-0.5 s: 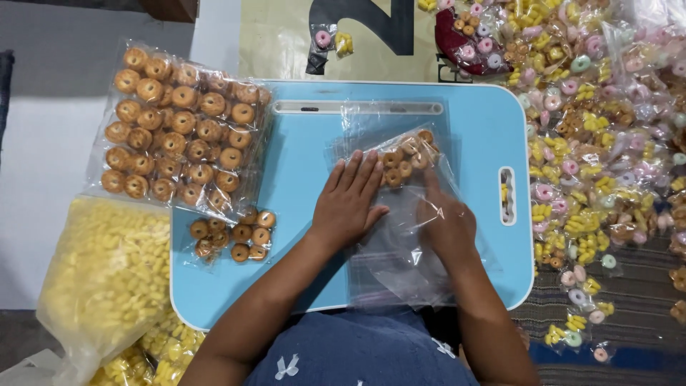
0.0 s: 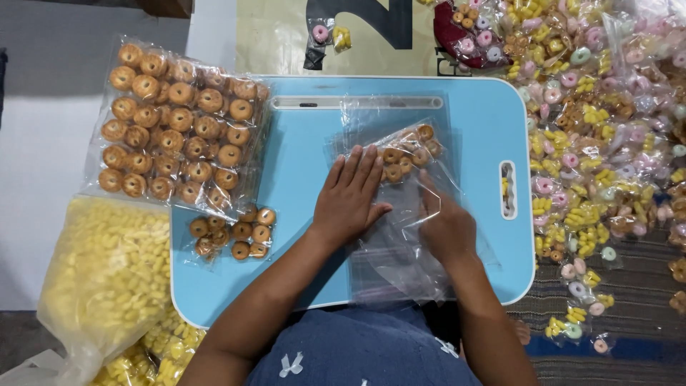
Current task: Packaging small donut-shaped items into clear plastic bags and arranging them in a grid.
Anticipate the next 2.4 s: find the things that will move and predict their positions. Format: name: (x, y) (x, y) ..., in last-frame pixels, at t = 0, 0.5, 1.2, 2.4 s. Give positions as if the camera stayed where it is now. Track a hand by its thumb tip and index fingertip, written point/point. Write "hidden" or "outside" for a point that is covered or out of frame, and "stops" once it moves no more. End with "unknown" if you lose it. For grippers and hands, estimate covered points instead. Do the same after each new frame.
right hand: (421, 202)/(421, 172) (421, 207)/(412, 184) (411, 206)/(415, 179) (580, 248)/(578, 230)

